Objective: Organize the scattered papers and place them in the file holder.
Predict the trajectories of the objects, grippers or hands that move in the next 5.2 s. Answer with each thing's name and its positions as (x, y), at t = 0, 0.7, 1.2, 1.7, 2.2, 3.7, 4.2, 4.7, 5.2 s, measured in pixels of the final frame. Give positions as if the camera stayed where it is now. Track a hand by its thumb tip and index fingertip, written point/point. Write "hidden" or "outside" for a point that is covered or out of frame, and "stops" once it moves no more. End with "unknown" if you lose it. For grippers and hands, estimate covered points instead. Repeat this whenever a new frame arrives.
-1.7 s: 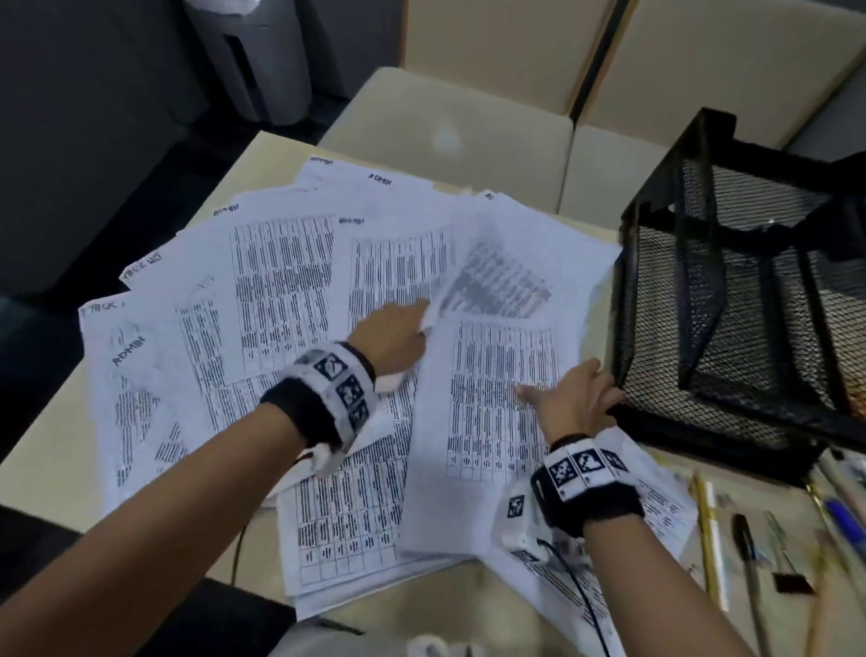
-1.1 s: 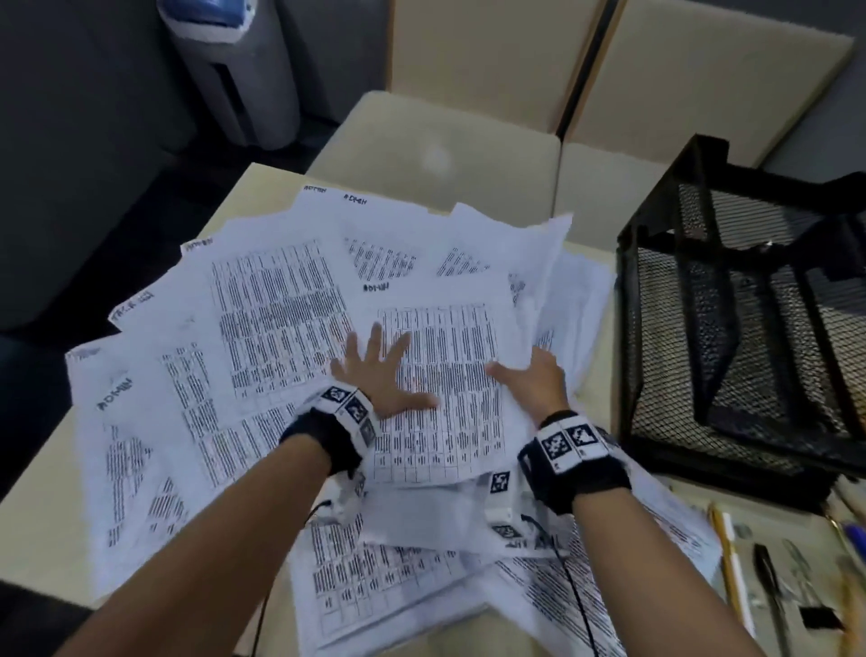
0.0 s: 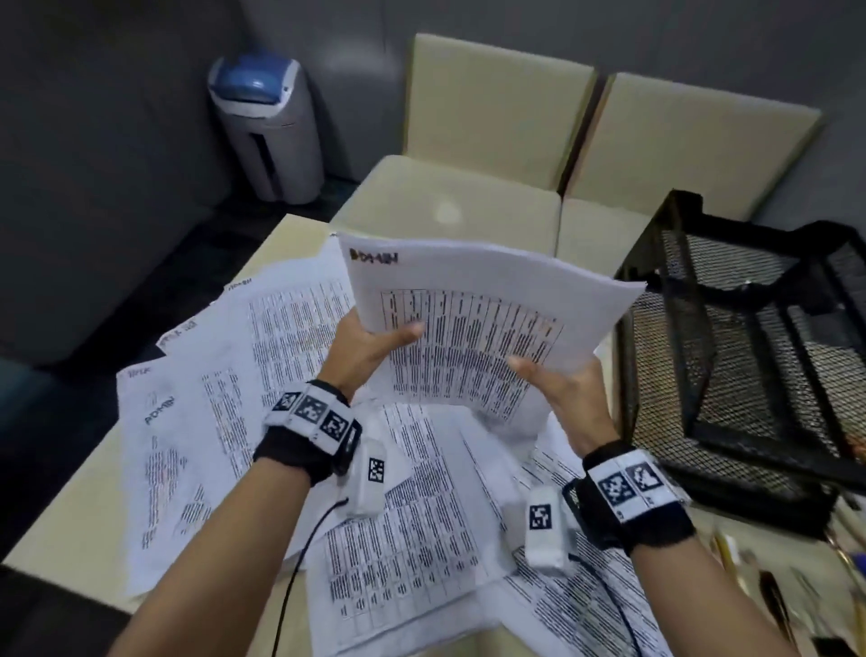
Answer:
first stack of printed papers: (467, 339) (364, 345) (342, 405) (400, 373) (353, 378) (364, 418) (410, 469) (443, 227) (412, 422)
left hand: (429, 329)/(412, 303) (291, 395)/(295, 395) (209, 414)/(206, 430) (203, 379)/(191, 382) (209, 319)/(216, 331) (328, 425)/(256, 443) (353, 488)/(339, 490) (290, 281)/(282, 261) (283, 343)/(272, 299)
right hand: (507, 359)/(525, 326) (393, 337)/(410, 328) (390, 395)/(386, 387) (445, 373)/(445, 367) (409, 382)/(408, 375) (412, 438)/(410, 394) (457, 494)/(455, 468) (515, 324)/(567, 286) (528, 363)/(534, 306)

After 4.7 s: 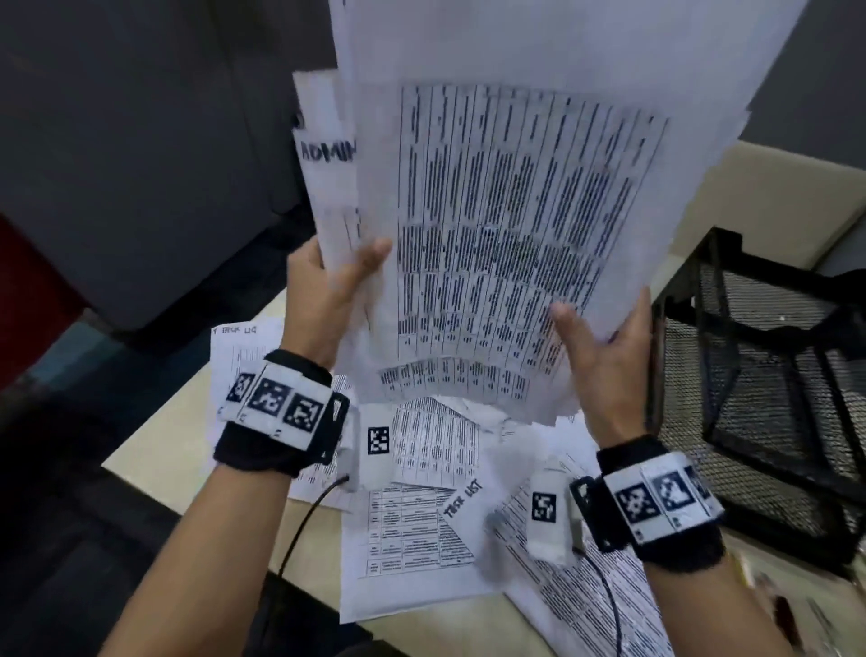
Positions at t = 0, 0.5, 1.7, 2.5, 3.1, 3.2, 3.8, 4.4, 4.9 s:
first stack of printed papers: (507, 217) (459, 379) (643, 233) (804, 391) (814, 398) stops
second stack of printed papers: hidden hidden hidden (519, 341) (519, 341) (519, 341) (529, 389) (494, 389) (492, 394)
left hand: (396, 235)/(385, 226) (370, 293)/(366, 259) (593, 215)/(592, 202) (763, 412)/(739, 367) (519, 421)/(496, 385) (505, 433)/(485, 386) (479, 345)/(469, 376) (541, 397)/(498, 390) (474, 369)/(450, 355)
right hand: (556, 300)/(603, 270) (564, 337)/(574, 290) (743, 338)/(761, 314) outside (602, 471)/(610, 441) (595, 496)/(610, 456) (636, 399)/(635, 390) (609, 361)/(618, 387) (524, 376)/(539, 372)

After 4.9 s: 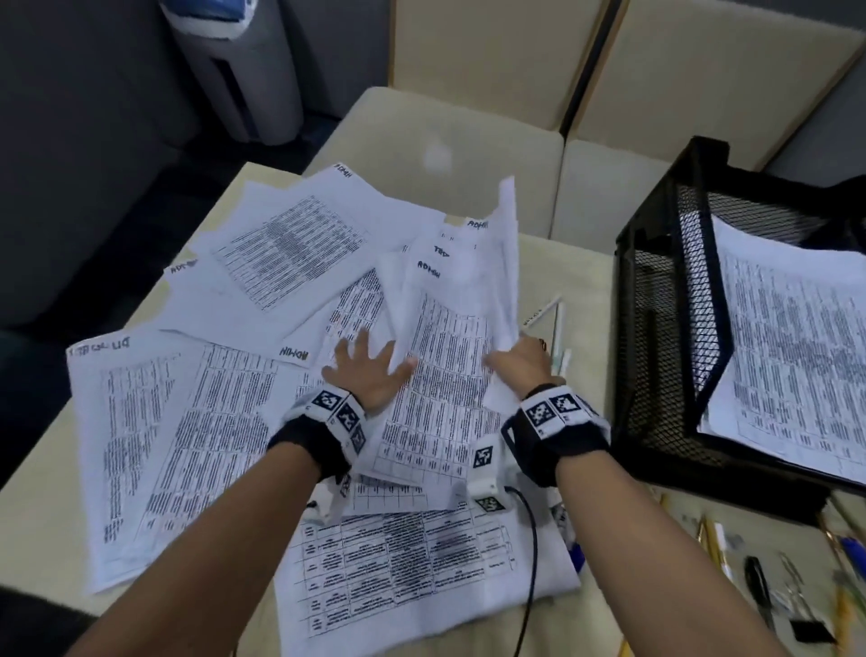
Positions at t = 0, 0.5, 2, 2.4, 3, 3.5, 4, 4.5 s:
second stack of printed papers: (444, 373) (572, 291) (473, 341) (359, 279) (392, 401) (397, 408) (373, 340) (369, 432)
left hand: (416, 359)/(388, 338) (416, 395)/(387, 342) (404, 316)/(403, 300) (269, 258)/(264, 268) (266, 399)/(269, 429) (246, 396)/(259, 399) (298, 353)/(292, 345) (296, 449)/(289, 426)
right hand: (477, 357)/(494, 346) (637, 295)/(634, 299) (503, 428)/(532, 367) (613, 382)/(598, 373) (494, 357)/(496, 346) (459, 411)/(471, 387) (459, 351)/(453, 334) (447, 417)/(442, 401)

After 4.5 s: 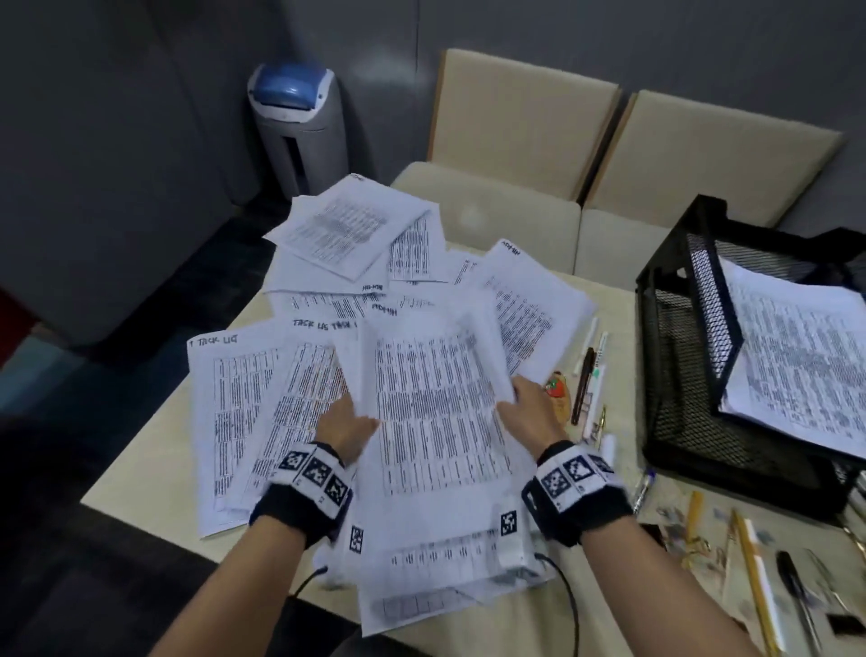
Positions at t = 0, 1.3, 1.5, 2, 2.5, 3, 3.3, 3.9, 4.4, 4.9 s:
second stack of printed papers: (436, 413) (460, 333) (480, 295) (465, 326) (611, 277) (765, 311) (721, 344) (785, 358) stops
left hand: (375, 423)/(365, 408) (396, 298)/(381, 281) (413, 275)/(411, 268) (457, 333)/(433, 344) (798, 188)/(815, 180) (831, 335)/(816, 304) (779, 394)/(734, 352) (591, 268)/(587, 263) (325, 244)/(323, 256) (316, 254)/(293, 257)
right hand: (502, 403)/(496, 393) (541, 322)/(548, 261) (584, 297)/(638, 244) (566, 343)/(573, 305) outside/(832, 232) outside outside (776, 251)/(751, 239) (442, 257)/(449, 266) (388, 239)/(413, 251)

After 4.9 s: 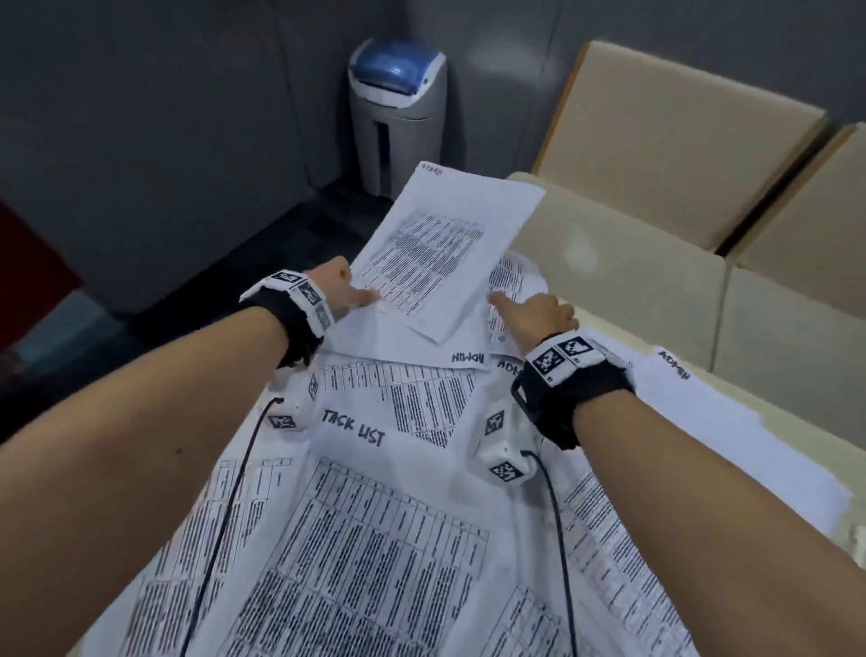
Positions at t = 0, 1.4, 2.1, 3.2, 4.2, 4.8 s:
paper stack headed ADMIN: (430, 257) (481, 486) (623, 606) (410, 572) (575, 462) (612, 648)
left hand: (382, 294)/(348, 292) (405, 520)/(379, 512) outside (291, 622)/(299, 627) (402, 568)/(416, 531) outside/(516, 559)
right hand: (495, 295)/(525, 314) (656, 564)/(616, 564) outside outside outside outside

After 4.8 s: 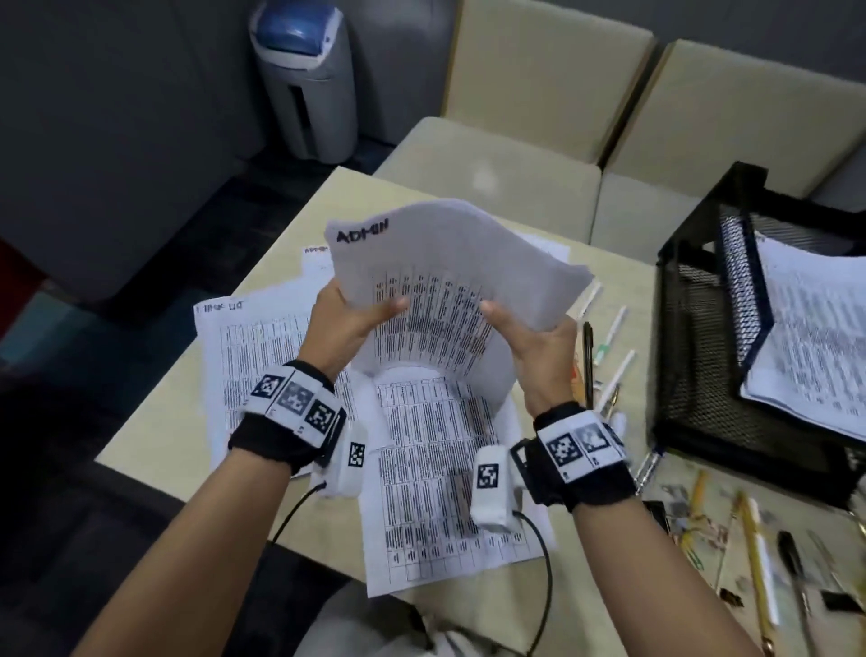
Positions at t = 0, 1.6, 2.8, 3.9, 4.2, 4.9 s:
paper stack headed ADMIN: (440, 305) (753, 447) (713, 368) stops
paper stack headed TASK LIST: (250, 359) (250, 359) (341, 376) (409, 362) (423, 359) (490, 156)
left hand: (421, 297)/(392, 270) (685, 418)/(674, 396) (276, 351)/(249, 365) (380, 334)/(326, 327) (389, 330)/(354, 331) (389, 134)/(359, 97)
right hand: (480, 307)/(500, 292) (824, 462)/(826, 461) (470, 422)/(509, 402) (486, 329)/(512, 343) (447, 339)/(472, 338) (530, 150)/(545, 154)

